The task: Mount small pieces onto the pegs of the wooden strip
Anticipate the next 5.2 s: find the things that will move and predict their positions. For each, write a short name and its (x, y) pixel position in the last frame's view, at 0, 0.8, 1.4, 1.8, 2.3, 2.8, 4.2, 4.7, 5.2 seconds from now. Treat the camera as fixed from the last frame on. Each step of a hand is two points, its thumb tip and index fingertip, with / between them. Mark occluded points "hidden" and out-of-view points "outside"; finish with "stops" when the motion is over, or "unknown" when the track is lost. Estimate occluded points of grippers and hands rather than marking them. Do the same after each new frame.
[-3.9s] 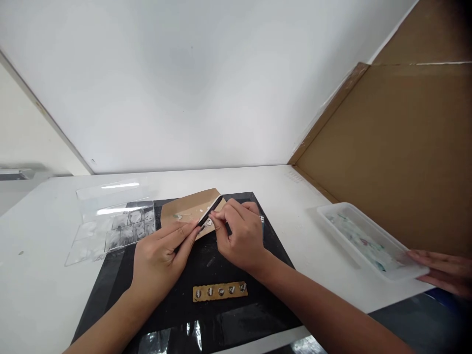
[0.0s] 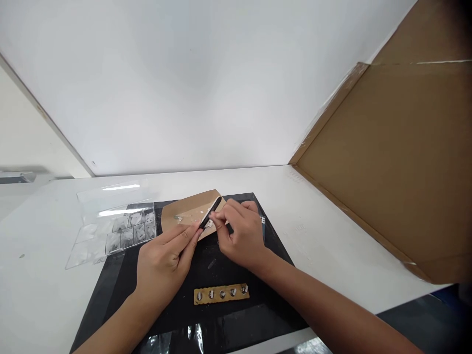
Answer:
clear artificial nail tip: (211, 214) (215, 217) (211, 219) (212, 217) (210, 222) (207, 224) (209, 221) (211, 218) (211, 217)
left hand: (198, 234)/(205, 225) (206, 240)/(203, 218) (203, 235)/(202, 232) (201, 233)/(209, 222) (197, 237)/(209, 223) stops

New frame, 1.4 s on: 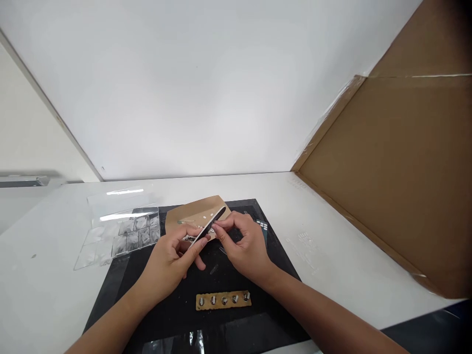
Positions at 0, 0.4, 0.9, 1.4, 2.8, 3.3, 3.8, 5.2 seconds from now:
black nail file: (204, 232) (202, 232) (206, 233) (206, 233) (207, 233) (206, 231) (205, 232) (190, 221)
left hand: (206, 239)/(205, 237) (205, 238)/(212, 227) (201, 241)/(212, 229) (200, 242)/(212, 230) (201, 241)/(214, 230) (202, 243)/(215, 226) (202, 241)/(215, 225) (189, 228)/(195, 218)

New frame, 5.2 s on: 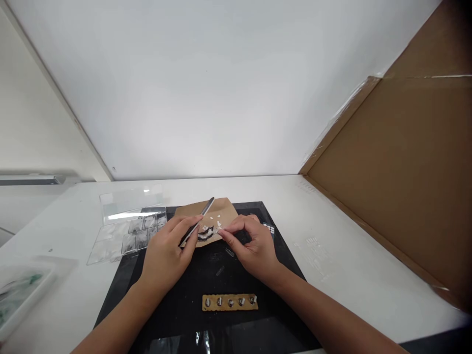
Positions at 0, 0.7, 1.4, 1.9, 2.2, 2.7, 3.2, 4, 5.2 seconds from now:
black nail file: (197, 221) (195, 222) (196, 234) (192, 232) stops
clear plastic tub of nail tips: (18, 293) (18, 293) (18, 293) (18, 293) (18, 293) outside (88, 321) (106, 308) (105, 311)
clear artificial nail tip: (219, 230) (215, 231) (218, 233) (234, 221) (232, 231) (234, 225) (232, 230) (233, 231) (229, 232)
left hand: (197, 228)/(203, 218) (196, 229)/(204, 222) (211, 238)/(217, 235) (126, 252)/(127, 239) outside (15, 340)/outside outside/(67, 328) (91, 338)/(96, 308) (93, 329)/(90, 322)
right hand: (221, 231)/(227, 234) (218, 232)/(224, 236) (220, 232)/(222, 235) (237, 222)/(233, 221) (237, 229)/(230, 230) (238, 226)/(234, 224) (236, 229)/(232, 229) (235, 230)/(231, 231) (233, 232)/(228, 228)

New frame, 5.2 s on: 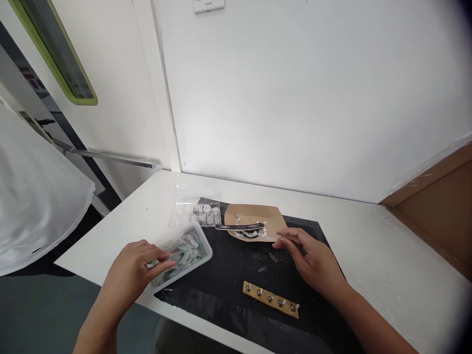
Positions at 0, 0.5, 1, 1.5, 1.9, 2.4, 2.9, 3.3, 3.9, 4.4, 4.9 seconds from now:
clear plastic tub of nail tips: (178, 257) (177, 256) (177, 255) (182, 253) (176, 252) (167, 247) stops
clear artificial nail tip: (279, 236) (279, 232) (278, 238) (276, 244) (275, 244) (274, 255) (264, 270) (267, 267) (253, 286) stops
left hand: (173, 264)/(169, 260) (173, 257)/(175, 253) (176, 262)/(177, 261) (186, 270)/(188, 252) (177, 272)/(178, 276) (158, 267)/(161, 264) (234, 281)/(240, 285) (251, 301)/(252, 273) (253, 294)/(251, 286) (250, 288)/(253, 290) (249, 287)/(254, 293)
right hand: (284, 237)/(278, 233) (288, 235)/(277, 230) (284, 236)/(282, 238) (278, 244)/(279, 249) (280, 244)/(282, 252) (276, 250)/(282, 256) (265, 274)/(273, 274) (264, 275)/(271, 274) (253, 289)/(260, 290) (250, 290)/(262, 292) (249, 288)/(263, 295)

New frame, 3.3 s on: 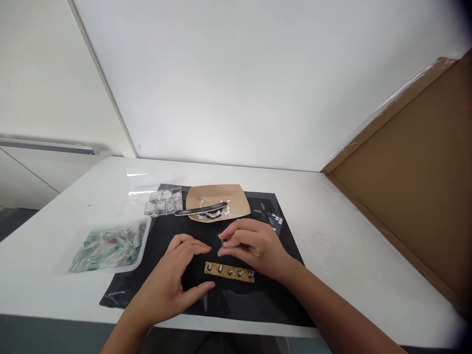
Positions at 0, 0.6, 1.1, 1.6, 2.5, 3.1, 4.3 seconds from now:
clear artificial nail tip: (221, 247) (208, 267) (208, 268) (208, 268) (207, 265) (206, 266) (208, 270)
left hand: (207, 282)/(208, 255) (210, 275)/(208, 268) (207, 270)/(210, 271) stops
right hand: (218, 255)/(225, 253) (208, 271)/(215, 270) (204, 273)/(217, 272) (203, 272)/(218, 274) (210, 273)/(219, 289) (209, 273)/(220, 288) (206, 281)/(206, 263)

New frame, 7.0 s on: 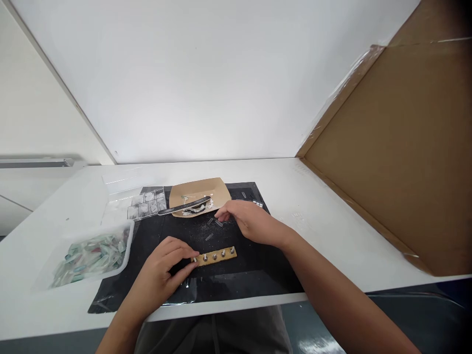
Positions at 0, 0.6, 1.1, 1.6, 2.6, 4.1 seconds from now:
clear artificial nail tip: (194, 259) (196, 246) (224, 210) (221, 213) (219, 210) (217, 214)
small metal peg: (194, 260) (196, 248) (224, 210) (223, 210) stops
left hand: (194, 262)/(200, 257) (195, 247)/(200, 244) (221, 209)/(222, 211) (218, 217)/(221, 216) (210, 211)/(217, 212) (212, 220)/(214, 214)
right hand: (237, 217)/(218, 219) (221, 248)/(214, 230) (221, 216)/(219, 212) (224, 212)/(222, 217) (222, 214)/(219, 219) (222, 216)/(221, 222)

